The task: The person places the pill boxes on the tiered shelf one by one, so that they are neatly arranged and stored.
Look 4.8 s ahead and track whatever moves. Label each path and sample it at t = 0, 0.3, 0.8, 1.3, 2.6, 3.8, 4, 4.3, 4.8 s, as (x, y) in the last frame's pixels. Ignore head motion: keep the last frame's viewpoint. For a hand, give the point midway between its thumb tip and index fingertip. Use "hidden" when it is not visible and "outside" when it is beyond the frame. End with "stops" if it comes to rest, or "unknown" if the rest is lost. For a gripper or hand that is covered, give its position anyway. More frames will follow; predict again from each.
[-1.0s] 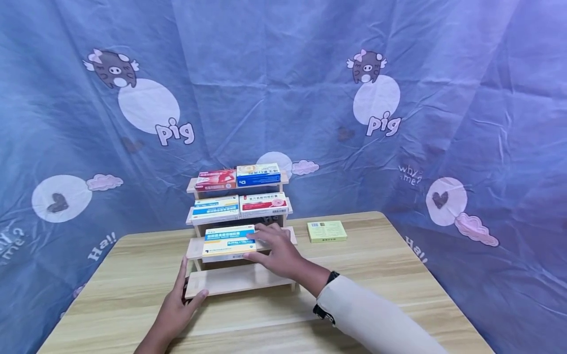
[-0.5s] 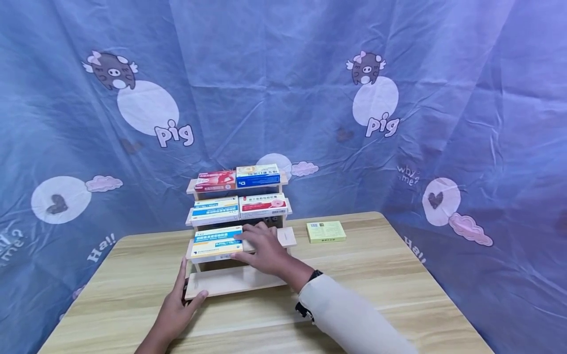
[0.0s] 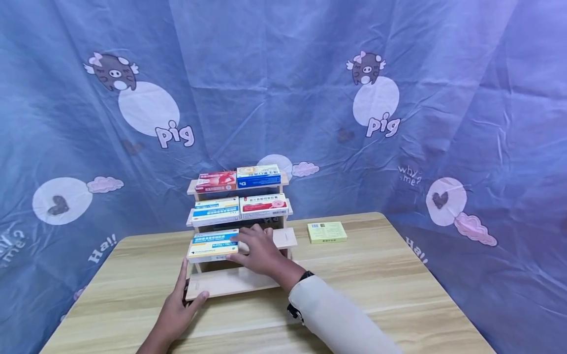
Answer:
right hand: (230, 250) (230, 251) (230, 251) (236, 251) (285, 246) (328, 220) (334, 215) (339, 216) (341, 225)

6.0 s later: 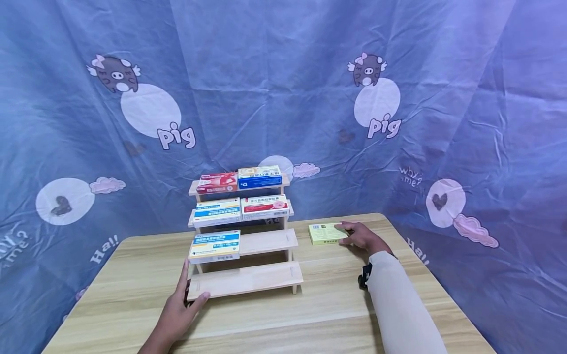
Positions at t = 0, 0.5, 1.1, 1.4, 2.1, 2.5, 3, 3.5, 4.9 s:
light green pill box: (329, 233) (328, 234) (327, 234) (326, 231) (326, 216) (325, 212) (323, 222) (316, 235) (271, 238)
right hand: (344, 236) (345, 236) (344, 236) (343, 233) (344, 220) (344, 217) (342, 226) (334, 238) (291, 239)

